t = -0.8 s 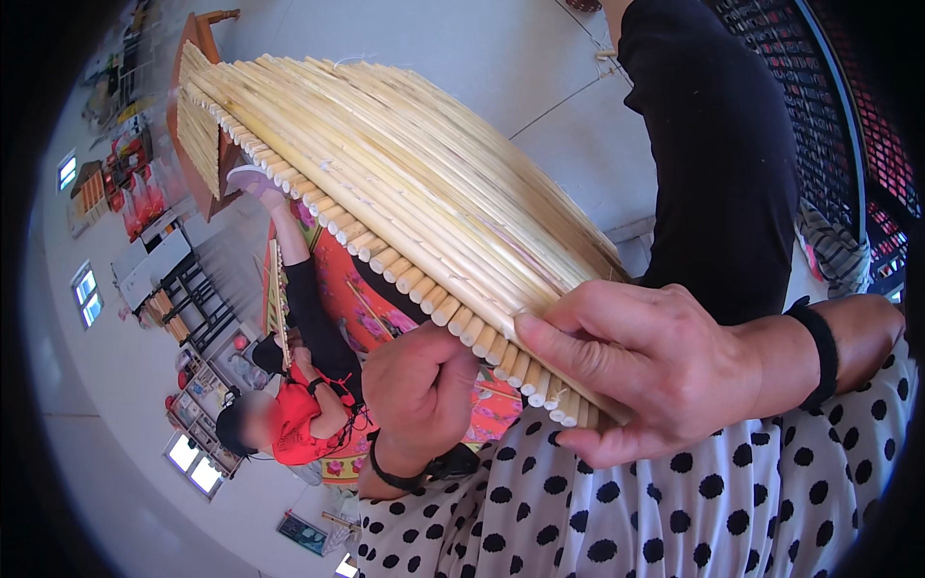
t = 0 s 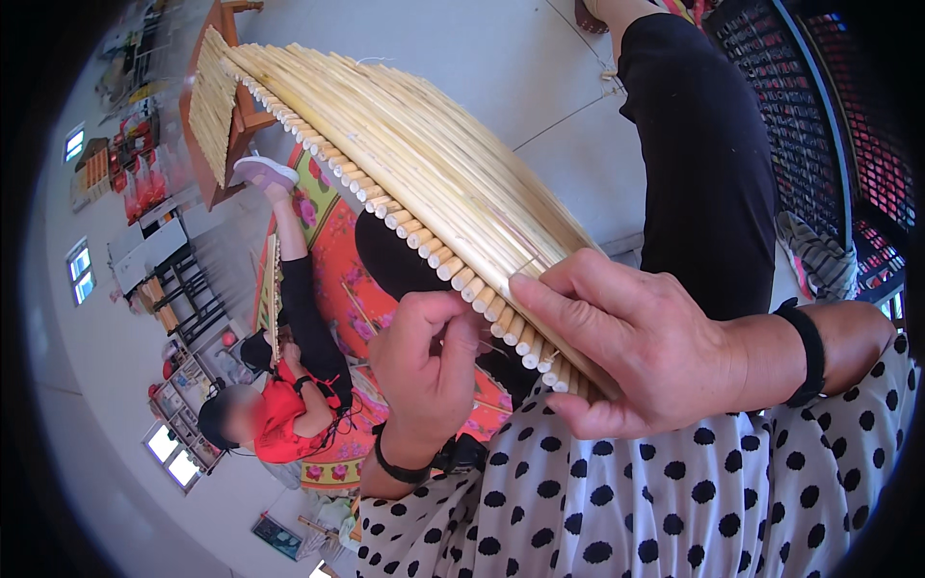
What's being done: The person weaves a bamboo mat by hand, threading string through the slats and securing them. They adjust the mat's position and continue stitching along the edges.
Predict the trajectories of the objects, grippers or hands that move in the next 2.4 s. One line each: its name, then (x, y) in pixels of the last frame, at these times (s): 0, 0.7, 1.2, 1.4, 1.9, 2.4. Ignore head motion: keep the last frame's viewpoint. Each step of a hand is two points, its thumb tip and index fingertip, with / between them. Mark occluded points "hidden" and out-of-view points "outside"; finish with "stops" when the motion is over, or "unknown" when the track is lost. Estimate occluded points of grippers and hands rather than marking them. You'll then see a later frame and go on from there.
bamboo slat mat: (426, 192) (427, 189) (415, 209) (405, 209) (408, 211) (383, 222)
needle with thin string: (488, 344) (494, 340) (477, 314) (470, 304) (453, 278) hidden
left hand: (462, 308)/(463, 312) (468, 298)/(448, 293) (456, 316)/(428, 293) (455, 324)/(427, 286) (414, 268)/(388, 220) (427, 273)/(336, 226)
right hand: (561, 399)/(526, 276) (564, 393)/(522, 275) (546, 393)/(510, 290) (543, 391)/(496, 291) (545, 365)/(515, 264) (513, 382)/(480, 280)

